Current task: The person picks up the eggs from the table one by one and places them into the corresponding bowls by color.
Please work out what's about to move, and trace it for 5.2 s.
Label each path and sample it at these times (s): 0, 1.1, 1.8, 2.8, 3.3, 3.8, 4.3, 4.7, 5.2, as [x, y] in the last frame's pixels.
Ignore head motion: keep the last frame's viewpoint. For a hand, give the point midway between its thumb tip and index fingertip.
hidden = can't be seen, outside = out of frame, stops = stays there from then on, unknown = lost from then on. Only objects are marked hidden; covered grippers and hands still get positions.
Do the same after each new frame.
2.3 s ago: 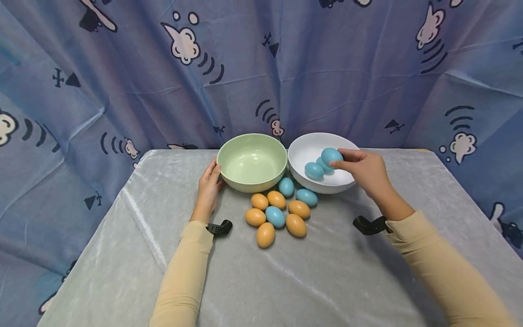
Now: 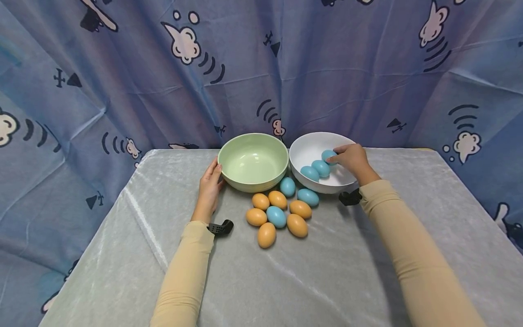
right hand: [339, 155] [340, 149] [329, 160] [313, 203] [308, 217] [306, 220] [303, 224] stops

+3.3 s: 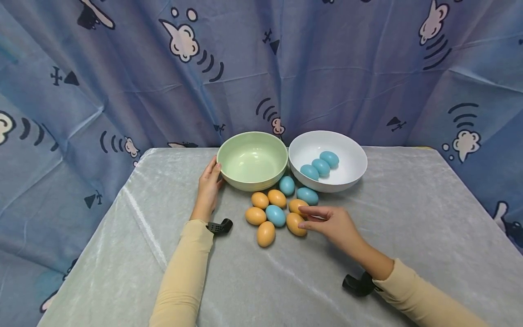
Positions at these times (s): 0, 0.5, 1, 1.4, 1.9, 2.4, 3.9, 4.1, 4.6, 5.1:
orange egg: [297, 224] [297, 224] [296, 226] [296, 228] [296, 225] [292, 207] [249, 163] [247, 164] [246, 170] [245, 172]
right hand: [308, 216] [306, 219] [302, 222] [303, 226] [303, 223] [300, 203] [258, 161] [257, 162] [255, 168] [254, 173]

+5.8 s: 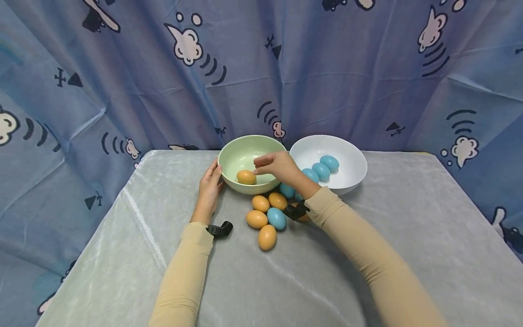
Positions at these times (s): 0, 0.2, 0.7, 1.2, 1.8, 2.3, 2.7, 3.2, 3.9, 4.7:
orange egg: [302, 214] [302, 214] [302, 214] [302, 214] [302, 214] [302, 214] [300, 211] [297, 212] [295, 213] [292, 201]
right hand: [263, 167] [273, 169] [301, 188] [312, 204] [312, 208] [311, 208] [308, 209] [305, 211] [303, 213] [301, 199]

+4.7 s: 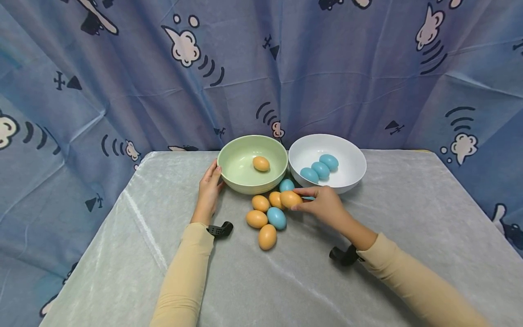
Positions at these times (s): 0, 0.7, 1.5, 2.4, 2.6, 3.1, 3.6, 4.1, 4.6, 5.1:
orange egg: [291, 201] [272, 177] [256, 170] [252, 176] [254, 178] [260, 178] stops
right hand: [300, 198] [282, 176] [264, 169] [261, 176] [261, 179] [262, 170] [277, 193] [293, 204] [295, 216] [291, 219]

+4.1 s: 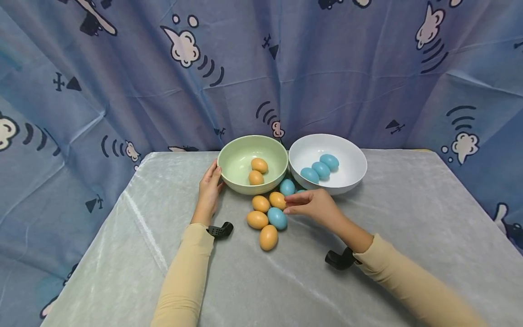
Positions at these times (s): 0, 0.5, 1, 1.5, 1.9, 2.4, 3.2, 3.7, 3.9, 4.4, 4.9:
blue egg: [277, 218] [277, 218] [277, 218] [276, 218] [276, 217] [285, 199] [300, 163] [302, 155] [302, 155] [303, 160] [306, 168]
right hand: [293, 204] [295, 216] [291, 220] [289, 217] [287, 216] [297, 198] [311, 161] [314, 154] [313, 153] [313, 158] [315, 158]

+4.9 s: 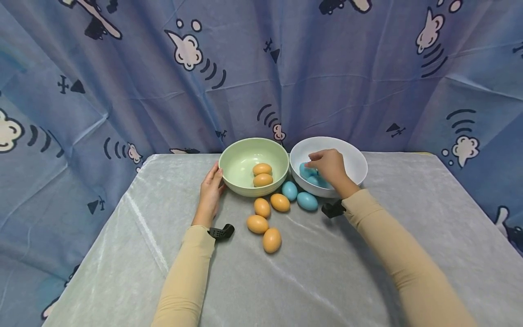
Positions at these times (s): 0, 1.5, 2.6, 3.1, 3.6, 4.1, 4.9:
blue egg: [307, 201] [307, 201] [299, 206] [299, 206] [301, 192] [306, 170] [305, 166]
right hand: [316, 161] [324, 208] [311, 205] [309, 204] [312, 192] [317, 168] [315, 164]

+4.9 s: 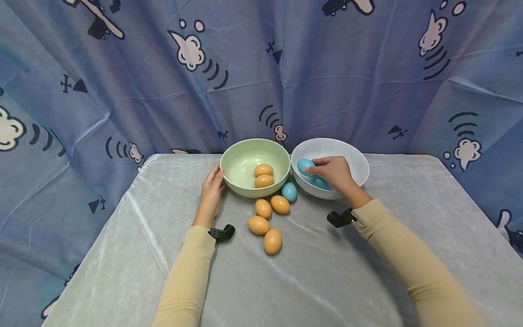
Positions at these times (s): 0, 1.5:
right hand: [316, 165] [309, 178]

